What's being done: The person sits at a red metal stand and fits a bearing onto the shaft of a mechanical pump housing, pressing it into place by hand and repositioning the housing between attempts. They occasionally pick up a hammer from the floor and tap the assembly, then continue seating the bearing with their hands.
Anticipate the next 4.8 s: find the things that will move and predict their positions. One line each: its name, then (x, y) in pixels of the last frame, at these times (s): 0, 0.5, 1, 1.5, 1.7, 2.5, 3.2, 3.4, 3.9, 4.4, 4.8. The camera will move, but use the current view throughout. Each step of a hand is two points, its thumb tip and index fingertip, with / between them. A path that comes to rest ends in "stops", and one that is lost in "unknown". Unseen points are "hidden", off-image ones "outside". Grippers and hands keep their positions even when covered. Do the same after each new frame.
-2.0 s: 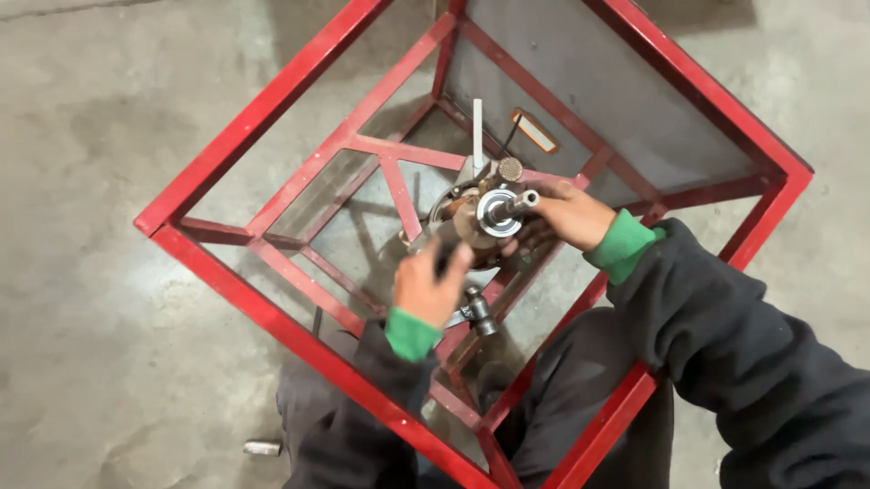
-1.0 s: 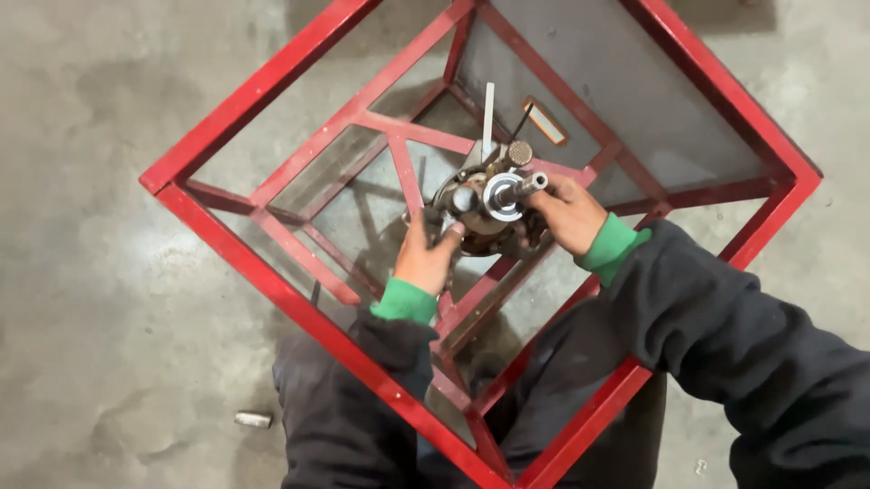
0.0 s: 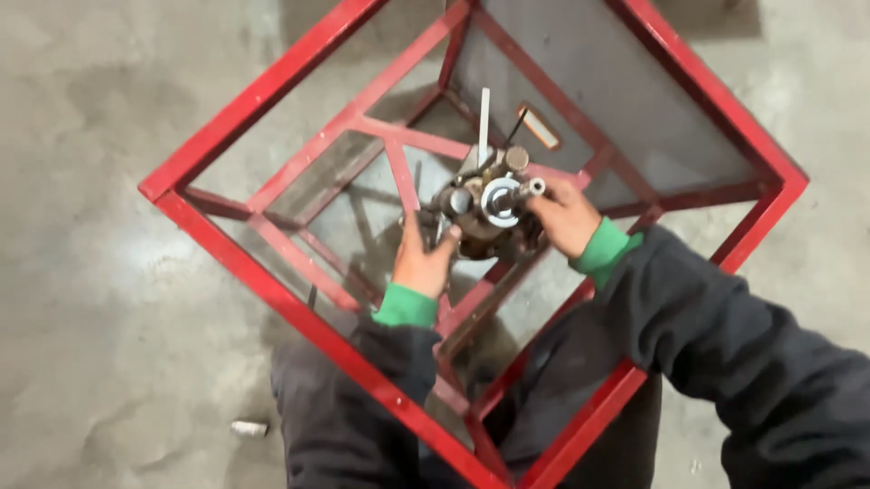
left hand: (464, 251)/(444, 221) (449, 246)/(424, 228) (458, 247)/(434, 221) (462, 236)/(429, 216) (459, 235)/(423, 209) (464, 238)/(430, 213) (456, 241)/(426, 211) (456, 240)/(430, 215) (466, 244)/(439, 219) stops
right hand: (527, 208)/(512, 205) (524, 215)/(515, 239) (526, 210)/(514, 211) (529, 193)/(512, 202) (527, 192)/(510, 204) (527, 198)/(513, 208) (529, 200)/(514, 196) (531, 206)/(519, 209) (532, 198)/(514, 200) (527, 202)/(514, 209) (524, 201)/(513, 211)

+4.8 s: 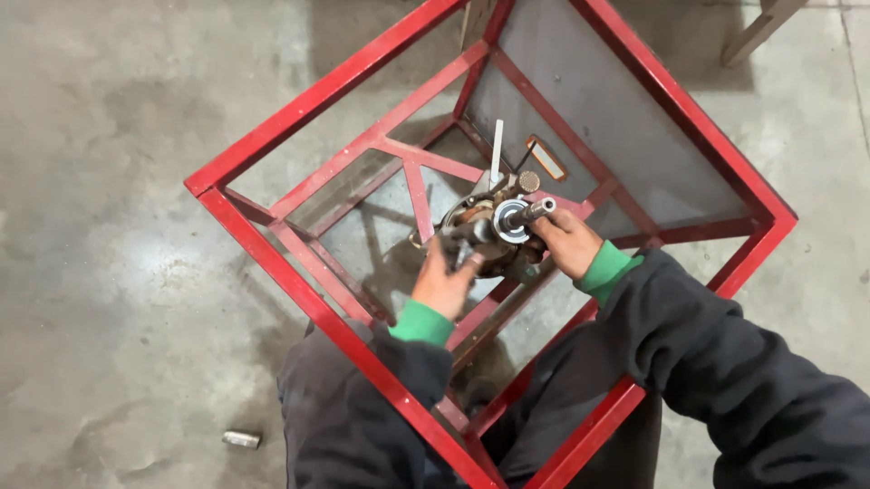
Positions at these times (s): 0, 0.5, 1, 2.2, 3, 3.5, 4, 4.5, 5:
ball-peen hammer: (470, 235) (464, 237) (463, 243) (468, 236) (453, 226) (447, 230) (457, 233) (471, 235) (467, 231)
steel shaft with ball bearing: (515, 220) (510, 223) (504, 236) (509, 224) (503, 217) (510, 225) (512, 217) stops
left hand: (473, 255)/(446, 234) (471, 258)/(435, 233) (460, 256)/(432, 237) (473, 254)/(433, 234) (462, 253)/(432, 226) (451, 248)/(422, 230) (461, 252)/(431, 231) (476, 256)/(435, 236) (474, 257)/(439, 237)

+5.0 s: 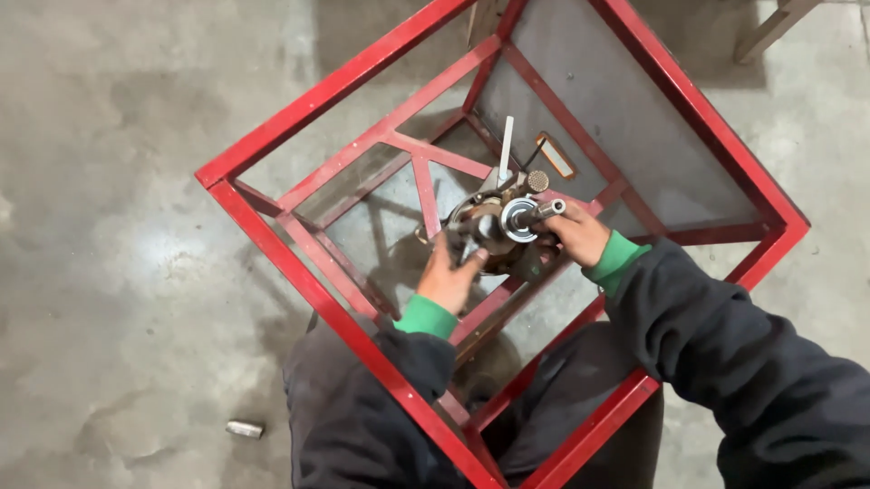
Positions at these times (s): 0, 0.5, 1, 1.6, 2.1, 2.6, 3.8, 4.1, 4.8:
ball-peen hammer: (477, 232) (471, 226) (476, 251) (476, 241) (483, 237) (480, 233) (482, 233) (477, 222) (469, 233)

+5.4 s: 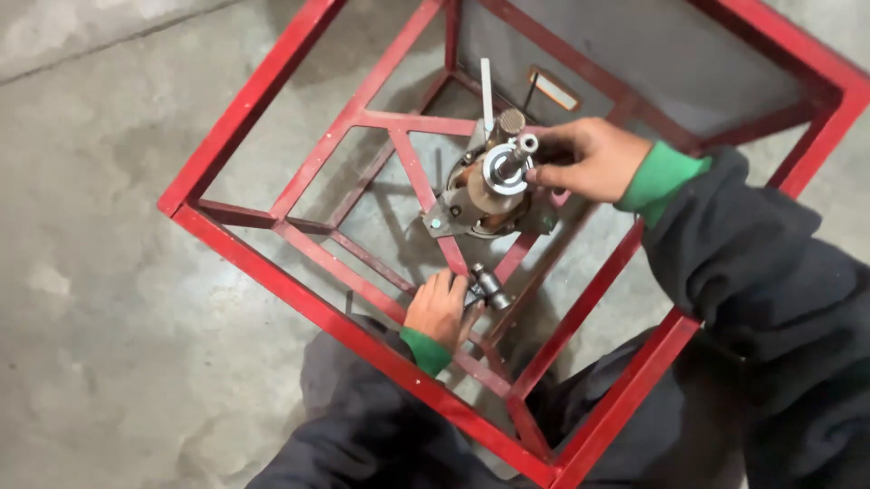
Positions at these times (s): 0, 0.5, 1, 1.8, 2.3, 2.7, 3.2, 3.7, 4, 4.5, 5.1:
ball-peen hammer: (487, 287) (488, 300) (488, 300) (488, 300) (488, 300) (488, 300) (488, 300) (471, 284) (487, 239) (483, 220) (490, 213)
steel shaft with ball bearing: (507, 168) (500, 193) (502, 197) (505, 196) (509, 197) (508, 200) (500, 180) (494, 166) (494, 161) (495, 168) (489, 168)
left hand: (481, 308)/(466, 283) (507, 233)/(471, 166) (500, 224)/(466, 161) (498, 228)/(470, 159) (510, 226)/(473, 158) (508, 229)/(472, 160) (481, 314)/(442, 274) (471, 305)/(448, 276) (490, 258)/(482, 248) (488, 240)/(472, 236) (499, 240)/(491, 244)
right hand: (536, 176)/(518, 144) (534, 195)/(520, 151) (516, 202)/(507, 141) (513, 200)/(521, 163) (534, 194)/(516, 158) (524, 196)/(514, 164) (547, 139)/(538, 153) (511, 143)/(500, 146) (514, 140)/(502, 140) (498, 144)/(493, 145) (494, 149)/(485, 151)

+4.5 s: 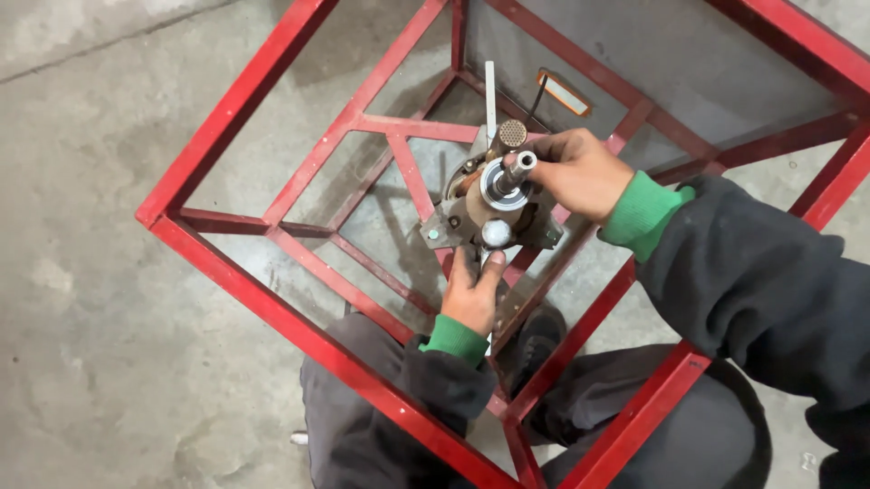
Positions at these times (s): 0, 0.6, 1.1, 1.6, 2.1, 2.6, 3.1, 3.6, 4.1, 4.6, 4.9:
ball-peen hammer: (493, 238) (500, 231) (508, 226) (488, 230) (485, 294) (485, 323) stops
left hand: (498, 254)/(482, 248) (509, 254)/(501, 256) (508, 255)/(502, 246) (495, 254)/(487, 249) (488, 313)/(462, 292) (481, 337)/(465, 315) (527, 221)/(490, 156) (527, 213)/(496, 149) (525, 216)/(495, 149) (521, 221)/(497, 151) (487, 233)/(467, 179)
right hand: (509, 161)/(504, 160) (504, 166)/(496, 166) (509, 167)/(497, 165) (506, 169)/(498, 164) (516, 170)/(507, 166) (563, 181)/(511, 126) (534, 186)/(490, 168) (553, 167)/(513, 144) (536, 179)/(526, 147) (521, 191)/(521, 144) (542, 179)/(508, 151)

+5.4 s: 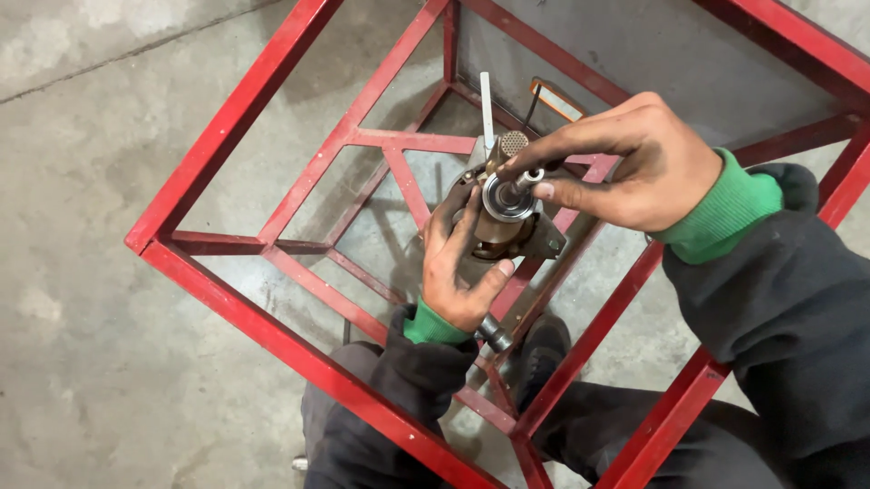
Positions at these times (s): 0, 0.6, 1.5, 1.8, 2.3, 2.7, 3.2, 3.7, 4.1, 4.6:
ball-peen hammer: (492, 334) (492, 334) (492, 334) (492, 334) (482, 331) (450, 253) (460, 234) (445, 232) (447, 229) (462, 237)
steel shaft with ball bearing: (510, 194) (509, 196) (509, 197) (511, 194) (510, 198) (511, 205) (505, 211) (502, 201) (499, 203) (502, 210)
left hand: (510, 265)/(477, 188) (506, 266)/(476, 187) (505, 265)/(476, 188) (470, 288)/(442, 251) (480, 356)/(455, 331) (453, 270)/(449, 278) (469, 247)/(466, 257) (451, 253)/(454, 261) (454, 246)/(462, 261) (459, 254)/(445, 257)
right hand: (545, 192)/(517, 160) (546, 191)/(517, 165) (543, 197)/(528, 156) (551, 163)/(543, 159) (531, 188)/(516, 186) (533, 197)/(515, 201) (532, 202)/(510, 185) (527, 203)/(509, 183) (520, 205)/(502, 202) (522, 208)/(500, 197)

